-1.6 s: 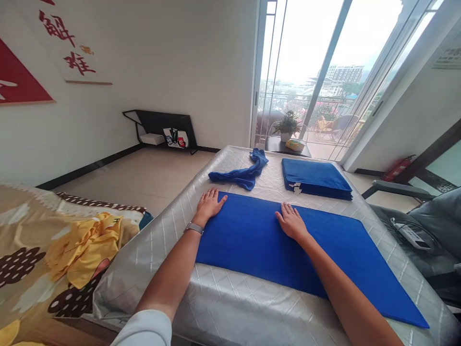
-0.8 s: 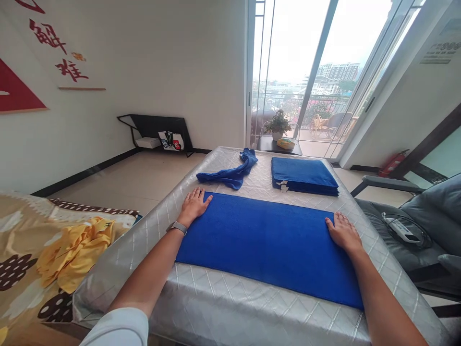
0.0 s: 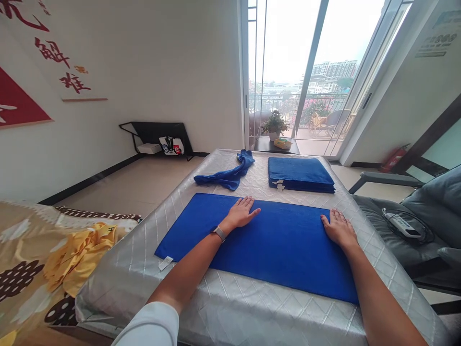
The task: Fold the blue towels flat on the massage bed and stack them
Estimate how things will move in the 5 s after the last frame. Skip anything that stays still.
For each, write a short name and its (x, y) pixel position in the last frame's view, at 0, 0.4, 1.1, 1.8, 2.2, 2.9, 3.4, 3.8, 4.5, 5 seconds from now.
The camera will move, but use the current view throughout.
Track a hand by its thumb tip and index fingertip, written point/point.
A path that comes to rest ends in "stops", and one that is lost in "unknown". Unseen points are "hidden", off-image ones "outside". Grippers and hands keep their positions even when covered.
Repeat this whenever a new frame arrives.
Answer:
left hand: (259, 210)/(256, 199) (212, 197)/(207, 191) stops
right hand: (324, 215)/(333, 209) (324, 215)/(333, 209) (305, 210)/(310, 203) (305, 215)/(310, 207) (325, 212)/(331, 206) (291, 227)/(299, 216) (315, 233)/(322, 219) (263, 246)/(273, 228) (299, 264)/(310, 243) (289, 271)/(302, 248)

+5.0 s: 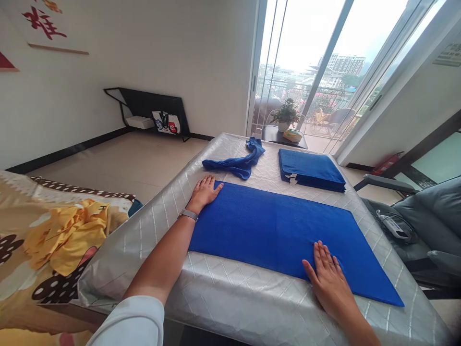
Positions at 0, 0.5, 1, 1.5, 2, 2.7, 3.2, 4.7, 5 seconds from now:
left hand: (221, 184)/(213, 177) (221, 184)/(213, 177) (221, 185)/(213, 177) (220, 185)/(213, 177) (220, 184)/(214, 174) (277, 205)/(269, 192) (221, 186)/(214, 178) stops
right hand: (305, 265)/(315, 244) (361, 265)/(372, 255) (272, 208)/(277, 199) (310, 210)/(315, 202) (331, 212)/(337, 207) (331, 213)/(337, 207) (331, 212)/(339, 207) (326, 212)/(331, 205) (330, 212)/(336, 206)

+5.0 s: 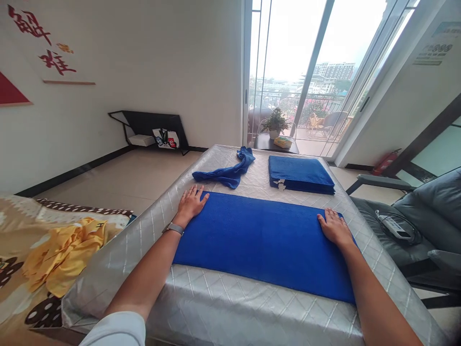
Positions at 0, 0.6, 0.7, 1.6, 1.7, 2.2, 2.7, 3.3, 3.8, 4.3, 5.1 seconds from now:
left hand: (207, 196)/(202, 187) (270, 215)/(264, 202) (266, 215)/(260, 201) (210, 196)/(202, 189) (210, 196)/(202, 189) unknown
right hand: (320, 215)/(327, 209) (319, 215)/(326, 209) (319, 215)/(326, 209) (318, 215)/(324, 208) (304, 215)/(309, 206) (271, 222)/(276, 210) (329, 226)/(336, 218) (328, 225)/(334, 218) (330, 225)/(335, 217) (257, 237)/(263, 221) (337, 257)/(338, 240)

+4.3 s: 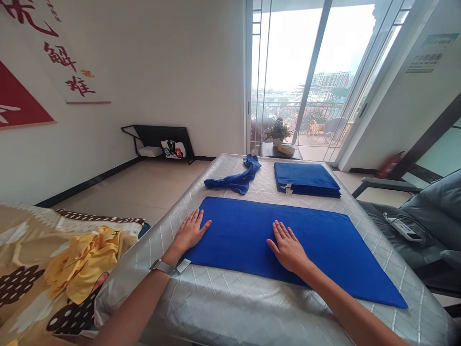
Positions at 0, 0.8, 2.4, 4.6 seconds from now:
left hand: (209, 222)/(201, 211) (211, 222)/(204, 209) (201, 245)/(195, 227) (402, 304)/(386, 292)
right hand: (269, 239)/(273, 224) (347, 257)/(348, 242) (342, 218)/(340, 214) (343, 209)/(344, 211)

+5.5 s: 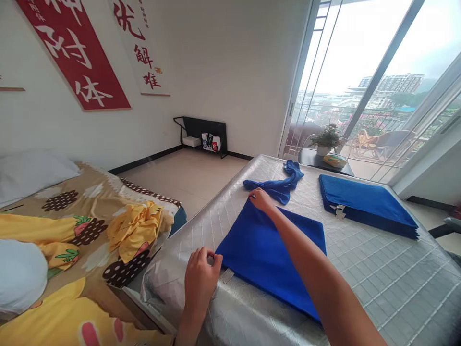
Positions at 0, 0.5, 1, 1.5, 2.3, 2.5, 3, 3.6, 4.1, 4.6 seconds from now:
blue towel: (270, 255) (273, 257) (285, 262) (319, 255) (377, 231) (372, 219) (383, 221) (403, 222) (389, 216) (375, 214)
left hand: (217, 253)/(216, 257) (220, 253)/(219, 259) (223, 254)/(225, 252) (262, 231)/(249, 222) (320, 170)/(313, 164) (314, 170)/(311, 164) (321, 162)/(326, 157) (336, 168)/(330, 158) (323, 161)/(317, 156) (317, 160)/(312, 155)
right hand: (251, 197)/(248, 197) (254, 199)/(251, 199) (290, 208)/(282, 204) (383, 195)/(373, 186) outside outside outside outside outside outside

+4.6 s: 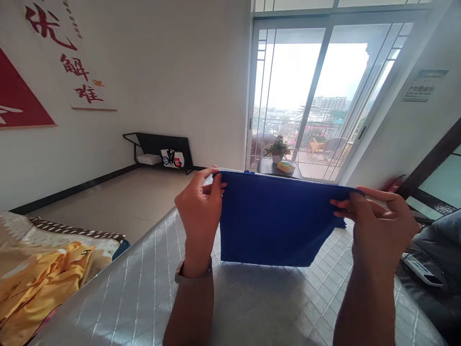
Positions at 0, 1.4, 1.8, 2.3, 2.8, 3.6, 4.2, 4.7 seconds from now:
blue towel: (274, 219) (396, 249) (275, 277) (265, 272) (266, 274) outside (282, 246) (265, 274)
left hand: (221, 174)/(220, 169) outside (236, 287)/(241, 288) (206, 306)/(212, 303) (206, 301)/(212, 292) (167, 272)/(179, 254) (201, 229)/(207, 223) (206, 301)/(208, 298)
right hand: (349, 193)/(358, 188) (430, 193)/(452, 190) (253, 215)/(250, 208) (325, 329)/(320, 326) (333, 344)/(321, 334) outside (380, 287)/(366, 266) outside/(320, 339)

